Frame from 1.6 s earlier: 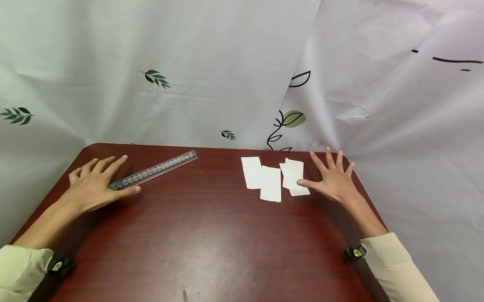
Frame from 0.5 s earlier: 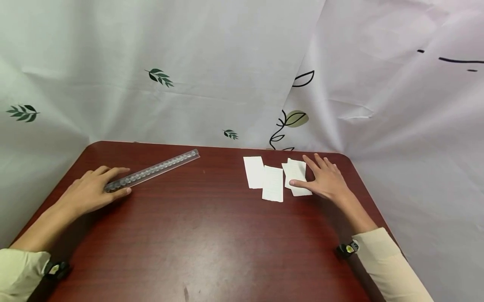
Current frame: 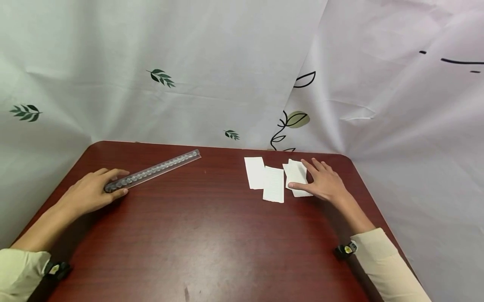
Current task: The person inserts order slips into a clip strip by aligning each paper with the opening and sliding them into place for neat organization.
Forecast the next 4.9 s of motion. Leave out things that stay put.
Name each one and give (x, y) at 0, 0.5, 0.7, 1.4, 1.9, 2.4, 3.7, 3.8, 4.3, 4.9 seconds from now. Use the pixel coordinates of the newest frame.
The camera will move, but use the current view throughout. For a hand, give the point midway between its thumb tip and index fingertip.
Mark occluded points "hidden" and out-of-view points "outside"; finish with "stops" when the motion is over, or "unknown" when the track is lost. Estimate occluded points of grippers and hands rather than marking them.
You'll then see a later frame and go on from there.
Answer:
white paper order slip: (300, 178) (300, 178) (300, 178) (300, 178) (300, 178) (300, 178) (299, 178) (299, 177) (304, 173) (306, 169)
right hand: (297, 173) (295, 175) (295, 175) (299, 172) (298, 176) (301, 175) (303, 174) (304, 173) (308, 172) (309, 169)

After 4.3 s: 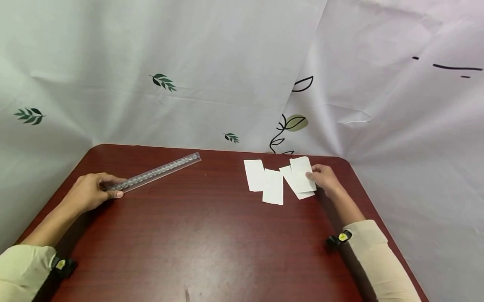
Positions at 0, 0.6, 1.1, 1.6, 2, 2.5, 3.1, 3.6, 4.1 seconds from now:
white paper order slip: (302, 174) (305, 171) (300, 167) (296, 166) (292, 166) (285, 165) (274, 164) (266, 164) (261, 164)
right hand: (307, 174) (308, 171) (305, 167) (299, 164) (295, 163) (287, 161) (277, 161) (269, 159) (264, 159)

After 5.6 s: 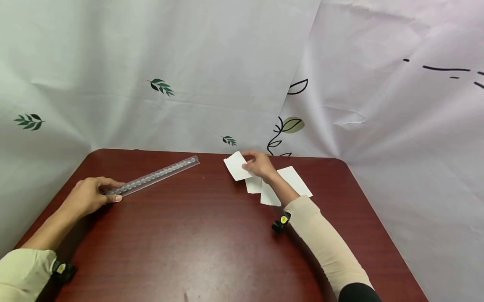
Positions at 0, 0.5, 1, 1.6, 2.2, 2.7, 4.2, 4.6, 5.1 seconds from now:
white paper order slip: (237, 166) (229, 165) (221, 164) (210, 167) (205, 168) (204, 169) (195, 172) (194, 173) (190, 176)
right hand: (238, 160) (230, 160) (220, 160) (210, 163) (205, 163) (205, 165) (194, 167) (192, 168) (188, 169)

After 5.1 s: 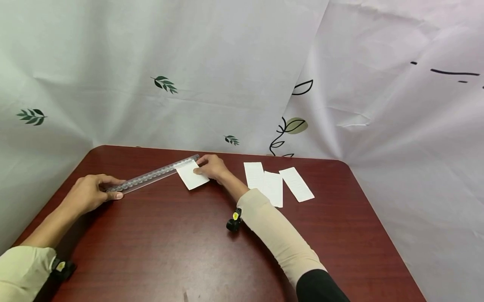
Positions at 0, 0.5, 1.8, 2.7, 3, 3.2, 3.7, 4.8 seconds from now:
white paper order slip: (191, 174) (187, 177) (183, 179) (176, 181) (174, 181) (172, 183) (169, 184) (157, 190)
right hand: (190, 168) (186, 170) (182, 170) (174, 174) (173, 174) (170, 175) (168, 176) (155, 182)

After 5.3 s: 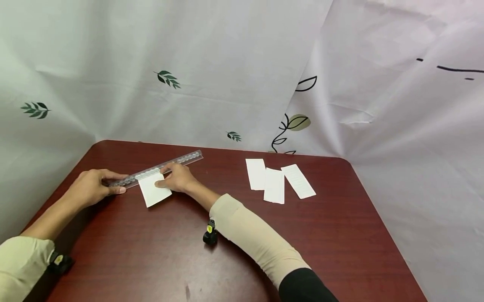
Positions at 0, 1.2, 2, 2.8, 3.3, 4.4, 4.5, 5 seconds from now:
white paper order slip: (153, 188) (149, 190) (137, 195) (128, 199) (128, 199) (132, 202) stops
left hand: (118, 184) (110, 187) (109, 188) (108, 188) (109, 188) (110, 187) (110, 186) (114, 186)
right hand: (151, 180) (148, 183) (136, 187) (127, 190) (126, 190) (143, 185) (149, 182) (175, 175)

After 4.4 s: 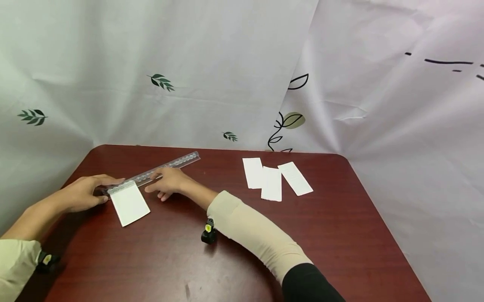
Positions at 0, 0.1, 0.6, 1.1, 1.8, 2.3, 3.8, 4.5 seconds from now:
right hand: (141, 187) (146, 184) (171, 176) (191, 169) (211, 166) (227, 167) (265, 170) (281, 171)

